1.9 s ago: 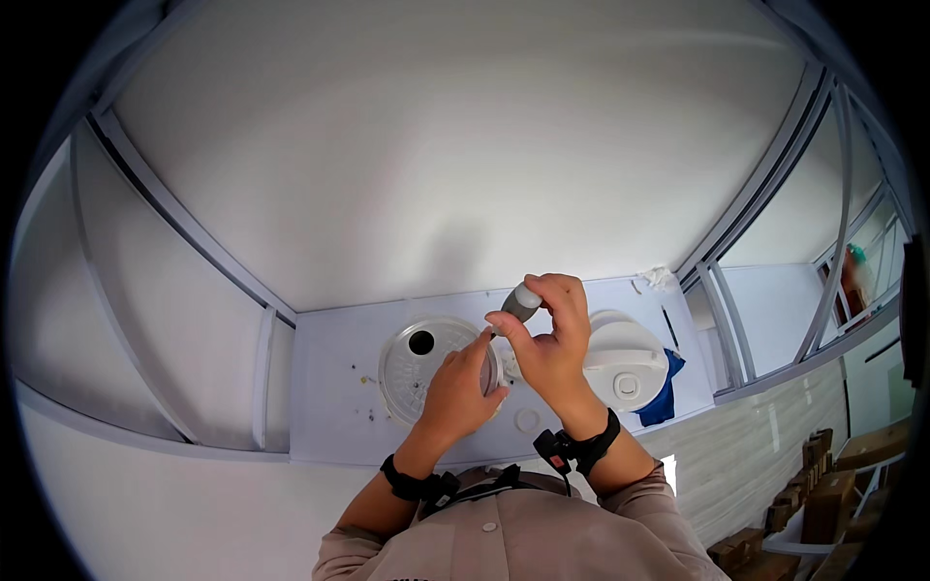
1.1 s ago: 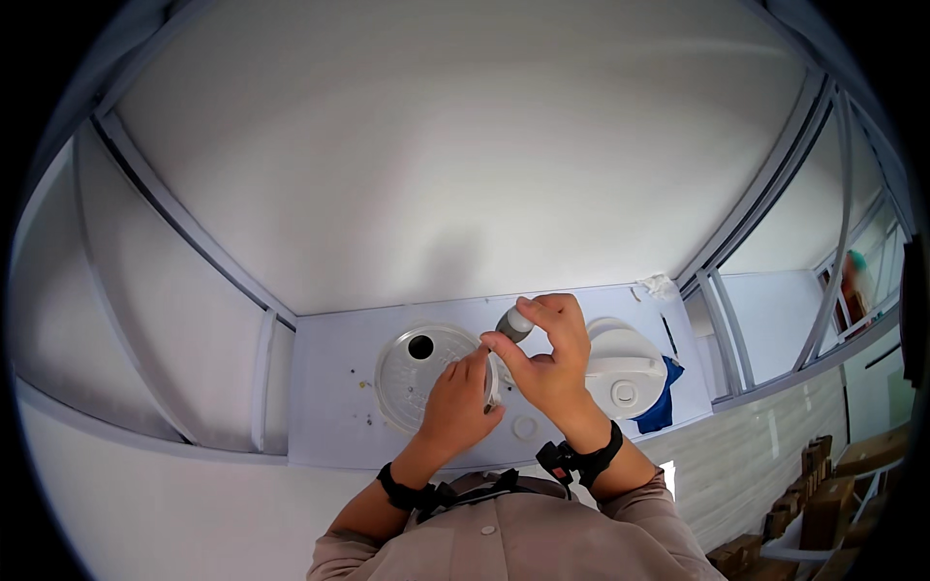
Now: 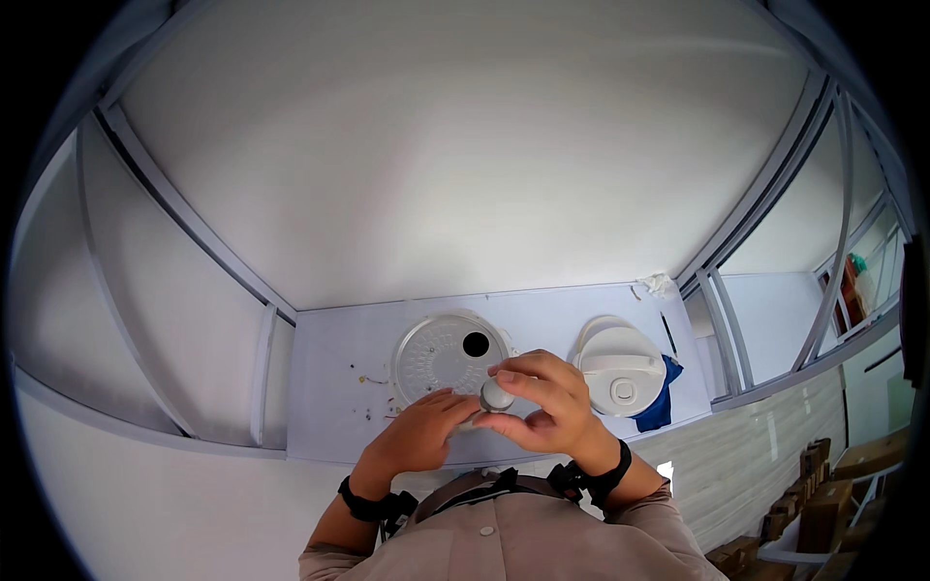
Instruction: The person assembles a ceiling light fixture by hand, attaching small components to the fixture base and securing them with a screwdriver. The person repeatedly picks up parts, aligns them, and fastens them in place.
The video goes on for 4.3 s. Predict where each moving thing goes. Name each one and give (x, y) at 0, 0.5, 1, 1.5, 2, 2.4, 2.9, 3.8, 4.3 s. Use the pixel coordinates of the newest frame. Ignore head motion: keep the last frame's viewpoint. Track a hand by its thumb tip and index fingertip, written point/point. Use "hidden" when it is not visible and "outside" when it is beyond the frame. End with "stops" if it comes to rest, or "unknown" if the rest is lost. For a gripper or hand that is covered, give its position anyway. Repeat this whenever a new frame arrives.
left hand: (452, 430)/(481, 406) (496, 420)/(500, 385) (501, 408)/(489, 384) (503, 406)/(488, 382) (495, 412)/(487, 386) (508, 402)/(490, 377) (500, 404)/(484, 375) (501, 428)/(502, 394) (504, 415)/(495, 386)
right hand: (476, 419)/(495, 375) (477, 412)/(495, 365) (488, 402)/(486, 354) (472, 406)/(479, 369) (479, 407)/(468, 362) (486, 404)/(477, 356) (478, 412)/(472, 369) (490, 407)/(475, 363) (492, 403)/(485, 351)

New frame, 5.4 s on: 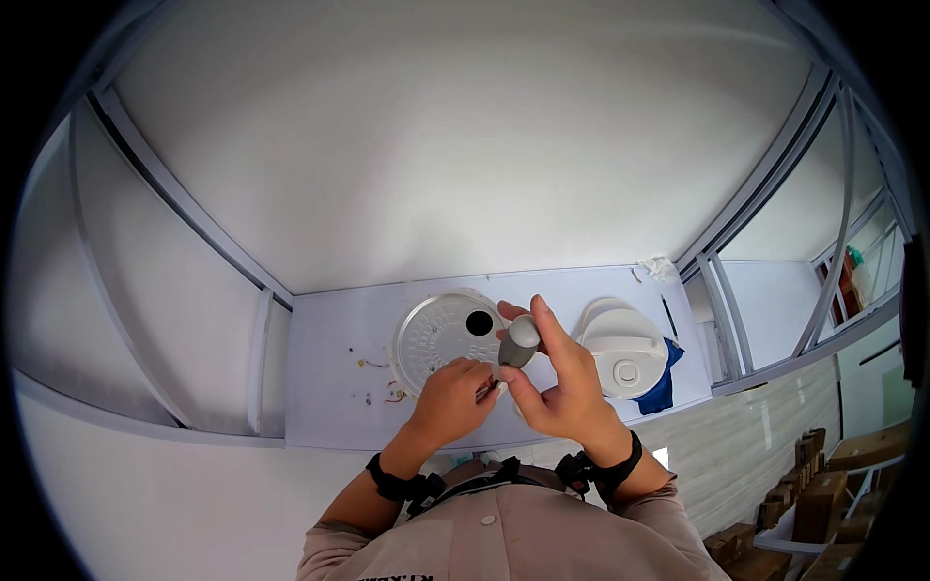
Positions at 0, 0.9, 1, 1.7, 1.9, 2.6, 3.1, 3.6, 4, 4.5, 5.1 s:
gray-handled screwdriver: (517, 346) (567, 351) (562, 353) (541, 365) (543, 364) (543, 355) (537, 349) (532, 363) (527, 364) (526, 392) (521, 382)
left hand: (494, 390)/(490, 381) (463, 379)/(466, 371) (465, 380)/(466, 373) (457, 384)/(458, 378) (455, 384)/(458, 378) (394, 387)/(375, 373) (438, 418)/(395, 377) (393, 394)/(381, 356) (388, 377)/(379, 342) (375, 354)/(368, 347) (410, 393)/(384, 361)
right hand: (504, 371)/(530, 294) (564, 366)/(561, 318) (561, 368)/(552, 322) (526, 373)/(526, 343) (526, 371)/(526, 341) (531, 361)/(531, 322) (525, 361)/(519, 321) (523, 376)/(513, 335) (519, 375)/(508, 336) (520, 405)/(508, 364) (511, 394)/(507, 340)

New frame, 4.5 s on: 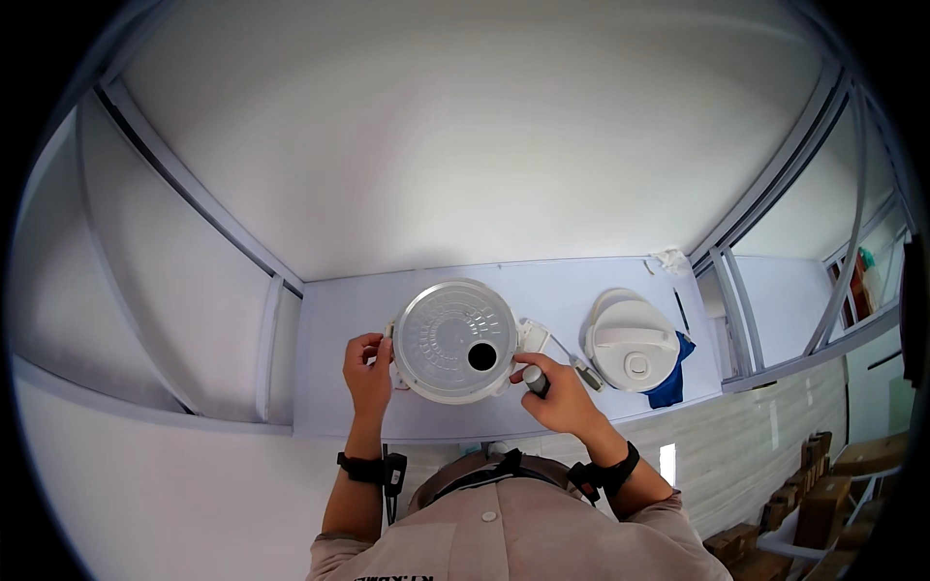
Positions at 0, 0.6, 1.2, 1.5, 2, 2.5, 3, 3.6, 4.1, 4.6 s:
left hand: (384, 341)/(377, 335) (419, 381)/(393, 349) (422, 375)/(392, 343) (417, 370)/(390, 337) (410, 365)/(387, 337) (410, 378)/(392, 348) (407, 357)/(390, 328) (405, 350)/(392, 322) (407, 363)/(392, 339) (412, 365)/(393, 338)
right hand: (530, 395)/(518, 353) (521, 383)/(518, 329) (521, 383)/(517, 335) (527, 396)/(515, 347) (532, 383)/(525, 339) (526, 382)/(518, 333) (526, 401)/(516, 354) stops

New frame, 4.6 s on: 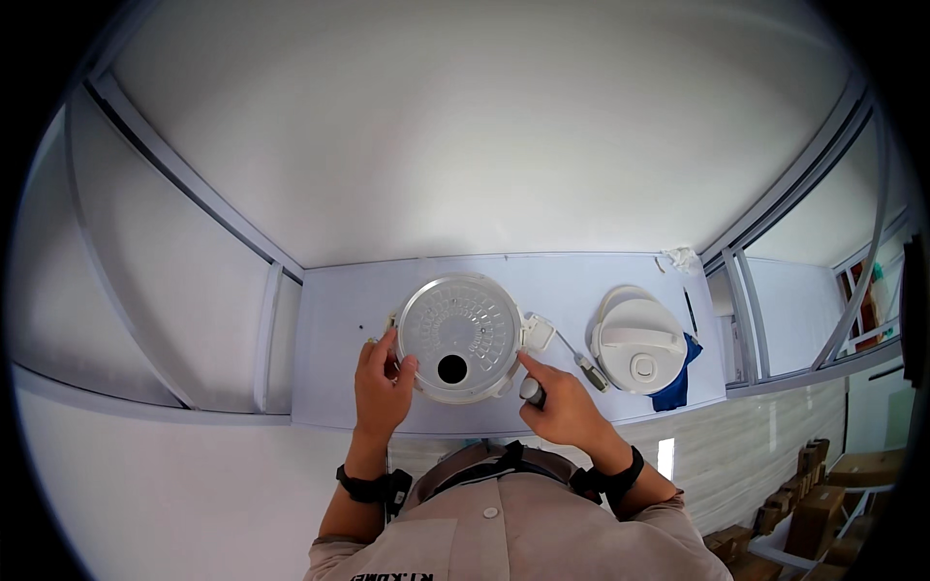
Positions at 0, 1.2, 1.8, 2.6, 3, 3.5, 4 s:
gray-handled screwdriver: (532, 392) (534, 388) (562, 366) (588, 379) (640, 384) (617, 374) (601, 370)
left hand: (412, 359)/(394, 331) (415, 364)/(397, 333) (413, 347)/(410, 332) (484, 334)/(483, 330) (482, 354)/(485, 354) (459, 362)/(464, 355) (456, 361)/(461, 358)
right hand: (529, 407)/(521, 355) (533, 399)/(523, 345) (549, 375)/(546, 327) (570, 384)/(567, 343) (660, 376)/(675, 332) (669, 386)/(660, 347) (647, 376)/(641, 346)

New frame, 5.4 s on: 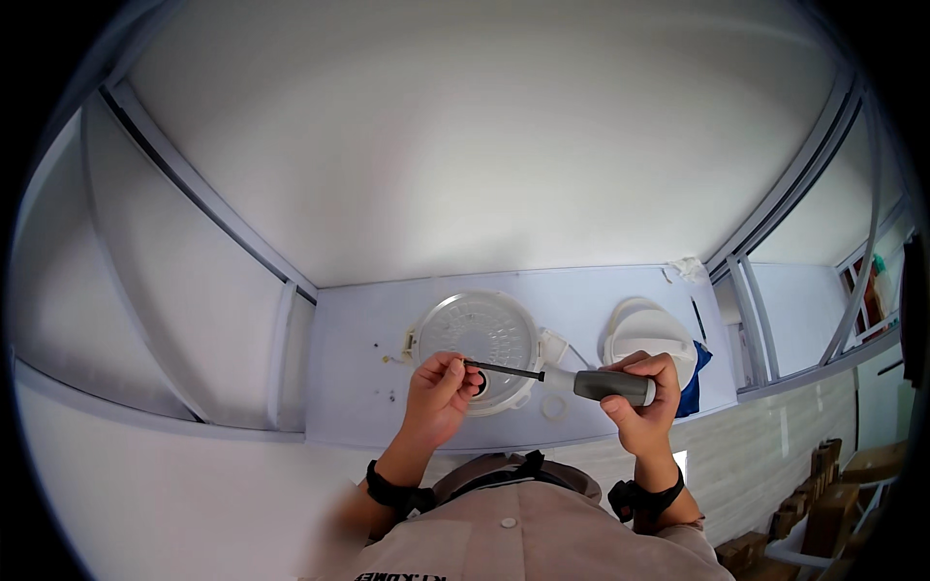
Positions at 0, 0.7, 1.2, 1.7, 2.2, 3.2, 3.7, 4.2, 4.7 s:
gray-handled screwdriver: (591, 383) (593, 387) (563, 366) (533, 374) (521, 394) (482, 389) (492, 381) (490, 389) (481, 393)
left hand: (454, 362)/(461, 359) (488, 415)/(488, 402) (485, 420)/(486, 405) (488, 415)/(487, 404) (490, 414)/(487, 403) (502, 406)/(485, 400) (503, 407)/(491, 397) (506, 411)/(487, 390) (507, 405)/(478, 376)
right hand: (600, 405)/(628, 366) (593, 394)/(622, 355) (546, 375)/(573, 324) (507, 388)/(532, 333) (476, 409)/(513, 362) (467, 422)/(458, 356) (477, 411)/(469, 356) (475, 421)/(463, 369) (471, 420)/(454, 373)

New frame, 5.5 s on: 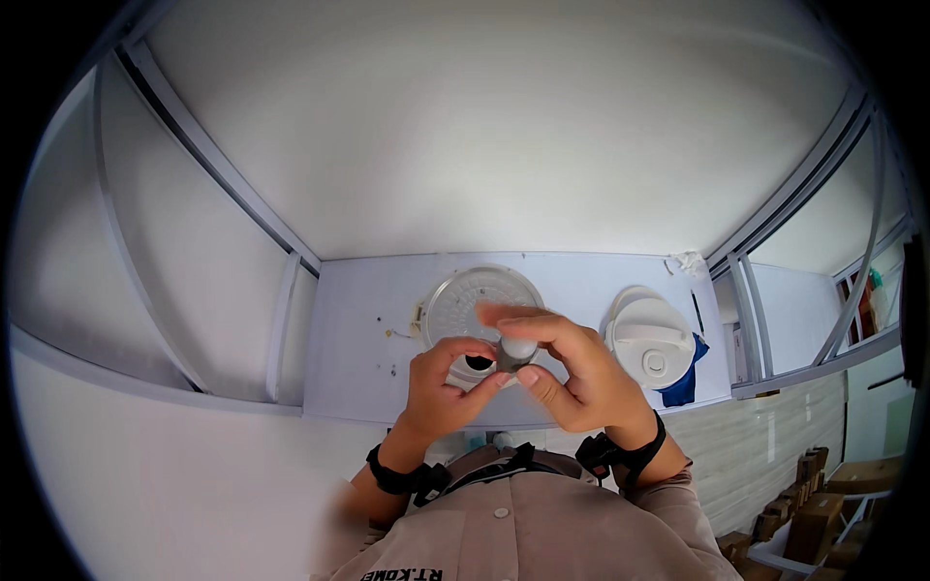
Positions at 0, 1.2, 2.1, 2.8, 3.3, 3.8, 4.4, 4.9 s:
gray-handled screwdriver: (516, 350) (506, 357) (506, 368) (517, 367) (517, 362) (568, 338) (604, 343) (609, 339)
left hand: (509, 377)/(488, 350) (504, 381)/(491, 338) (503, 390)/(504, 352) (463, 344)/(461, 322) (468, 352)/(453, 319) (471, 311)/(465, 293) (469, 296)/(466, 292) (494, 336)/(492, 330)
right hand: (502, 380)/(502, 329) (482, 405)/(481, 335) (498, 391)/(484, 349) (501, 393)/(499, 331) (503, 382)/(499, 322) (554, 361)/(583, 290) (593, 360)/(633, 297) (599, 358)/(645, 292)

